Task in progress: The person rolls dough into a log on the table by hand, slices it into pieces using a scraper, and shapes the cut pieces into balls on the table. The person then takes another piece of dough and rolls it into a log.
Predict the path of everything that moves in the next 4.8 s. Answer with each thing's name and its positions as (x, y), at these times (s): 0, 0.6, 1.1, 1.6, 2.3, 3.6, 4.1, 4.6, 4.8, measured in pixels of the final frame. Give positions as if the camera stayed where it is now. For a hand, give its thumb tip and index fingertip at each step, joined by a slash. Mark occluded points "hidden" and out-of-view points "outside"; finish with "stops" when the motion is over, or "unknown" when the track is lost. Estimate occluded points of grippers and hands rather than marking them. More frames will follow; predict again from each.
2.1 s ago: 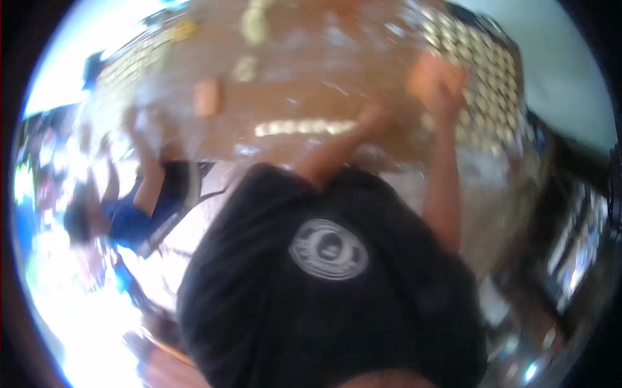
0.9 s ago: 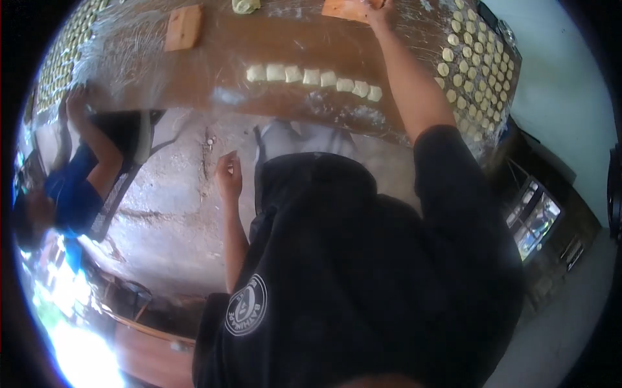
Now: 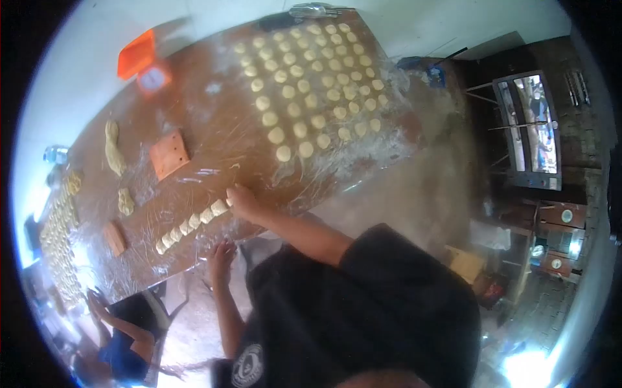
small dough piece: (230, 201) (358, 164) (391, 117) stops
small dough piece: (219, 208) (219, 208) (219, 208) (219, 208) (219, 208) (237, 209) (297, 184) (295, 178) (294, 179)
left hand: (228, 247)/(230, 244) (355, 165)/(352, 162) (394, 131)/(386, 126) (394, 134)/(385, 124) (357, 193)/(349, 188) (239, 219)/(245, 213) (288, 187)/(292, 179) (295, 194)/(295, 185) (293, 195)/(293, 186)
right hand: (232, 204)/(230, 198) (359, 170)/(359, 157) (392, 123)/(391, 111) (391, 125)/(393, 110) (394, 125)/(395, 111) (237, 217)/(233, 206) (299, 190)/(295, 176) (298, 184)/(292, 168) (297, 185)/(293, 168)

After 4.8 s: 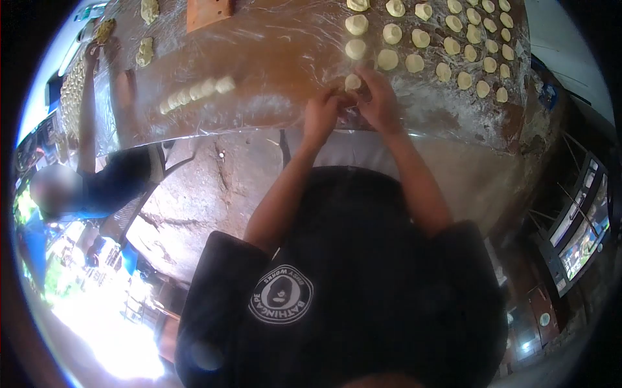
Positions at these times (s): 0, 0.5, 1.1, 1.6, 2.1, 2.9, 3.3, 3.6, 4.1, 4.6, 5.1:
small dough piece: (224, 85) (224, 85) (224, 84) (230, 96) (266, 92) (378, 101) (381, 84) stops
left hand: (341, 100)/(347, 89) (320, 114)/(323, 103) (223, 125)/(231, 118) (216, 102)/(231, 92) (252, 94)/(268, 82) (384, 103)/(377, 93) (372, 112)/(367, 97) (382, 114)/(382, 87) (342, 131)/(346, 115) (222, 125)/(225, 118) (203, 112)/(212, 104)
right hand: (351, 92)/(357, 68) (349, 105)/(352, 79) (225, 91)/(217, 77) (226, 106)/(221, 91) (264, 122)/(256, 92) (380, 113)/(392, 85) (384, 96)/(393, 70) (385, 102)/(395, 77) (385, 106)/(388, 85) (214, 96)/(205, 82) (210, 94)/(208, 84)

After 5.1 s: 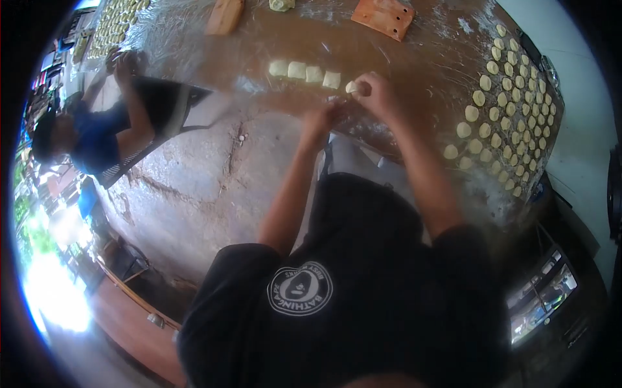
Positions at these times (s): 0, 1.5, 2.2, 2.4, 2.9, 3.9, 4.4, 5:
small dough piece: (352, 87) (477, 171) stops
small dough piece: (331, 81) (331, 81) (331, 81) (331, 81) (333, 80) (423, 123) (468, 207) (498, 194)
left hand: (332, 104)/(340, 101) (474, 189)/(471, 182) (468, 194)/(474, 181) (442, 193)/(446, 180) (345, 140)/(348, 136) (400, 114)/(418, 115) (461, 201)/(459, 195) (477, 199)/(473, 192)
right hand: (353, 94)/(355, 83) (476, 177)/(486, 168) (474, 185)/(487, 173) (477, 186)/(493, 175) (338, 88)/(338, 67) (414, 159)/(437, 132) (461, 213)/(480, 194) (486, 191)/(502, 177)

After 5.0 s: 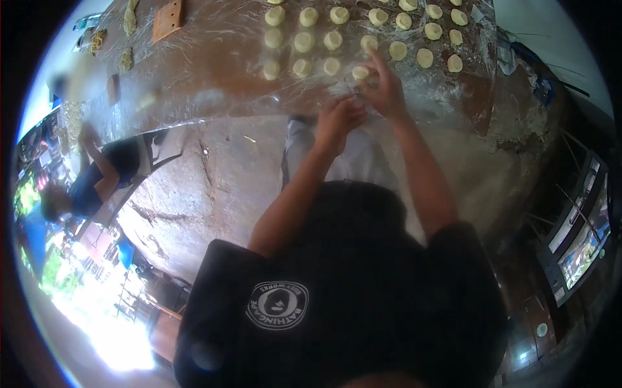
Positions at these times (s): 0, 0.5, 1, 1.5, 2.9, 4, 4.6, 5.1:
small dough piece: (151, 98) (151, 98) (151, 98) (151, 98) (177, 82) (391, 75) stops
left hand: (349, 100)/(352, 95) (359, 97)/(352, 78) (356, 105)/(357, 89) (286, 138)/(290, 130) (159, 91)/(174, 83) (390, 98)/(382, 86) (365, 109)/(368, 104) (165, 117)/(164, 117)
right hand: (362, 82)/(369, 48) (364, 83)/(377, 51) (363, 80)/(371, 50) (353, 89)/(355, 65) (166, 98)/(158, 78) (392, 83)/(397, 66) (385, 94)/(393, 70) (369, 79)/(376, 57)

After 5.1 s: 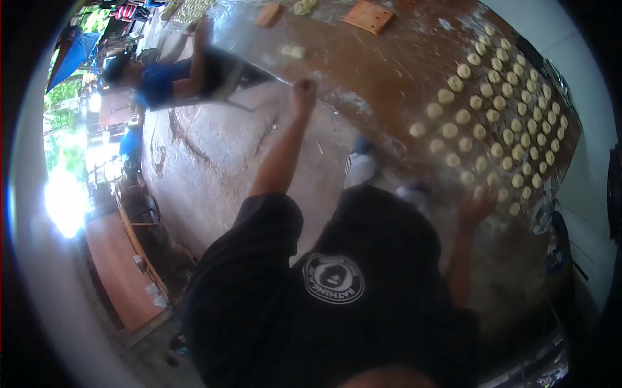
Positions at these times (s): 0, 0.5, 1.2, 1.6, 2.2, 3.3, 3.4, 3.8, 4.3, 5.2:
small dough piece: (298, 52) (301, 52) (322, 54) (425, 175) (488, 210) stops
small dough piece: (288, 50) (288, 50) (288, 50) (288, 50) (288, 50) (288, 50) (288, 50) (288, 50) (300, 50) (486, 236)
left hand: (315, 83)/(312, 82) (306, 50)/(296, 46) (320, 51)/(319, 44) (426, 173)/(432, 163) (480, 214)/(478, 207) (335, 99)/(333, 98) (321, 88)/(318, 87) (294, 50)/(283, 51) (297, 53)/(302, 52) (491, 241)/(487, 233)
right hand: (472, 187)/(485, 178) (392, 143)/(394, 135) (374, 123)/(381, 111) (413, 179)/(434, 165) (485, 215)/(496, 208) (484, 216)/(501, 208) (485, 214)/(502, 206) (415, 192)/(421, 183) (383, 158)/(388, 150) (483, 242)/(493, 235)

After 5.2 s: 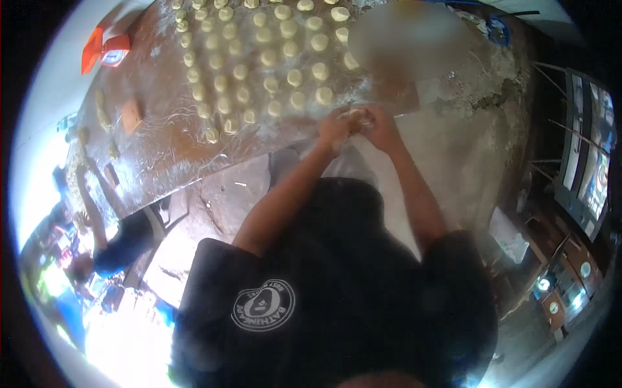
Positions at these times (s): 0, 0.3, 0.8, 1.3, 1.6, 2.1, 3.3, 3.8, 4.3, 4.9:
small dough piece: (356, 115) (354, 93) stops
left hand: (358, 116)/(354, 112) (349, 113)/(352, 114) (354, 115)/(349, 103) (266, 171)/(268, 162) (251, 198)/(255, 189) (233, 243)/(236, 236) (258, 197)/(259, 194) (266, 202)/(267, 199) (275, 205)/(276, 203) (275, 205)/(275, 201)
right hand: (353, 126)/(357, 108) (355, 100)/(354, 83) (360, 110)/(360, 85) (355, 100)/(357, 75) (351, 112)/(354, 90) (354, 172)/(359, 160) (369, 2)/(376, 5) (361, 1)/outside (360, 7)/outside (367, 17)/(356, 2)

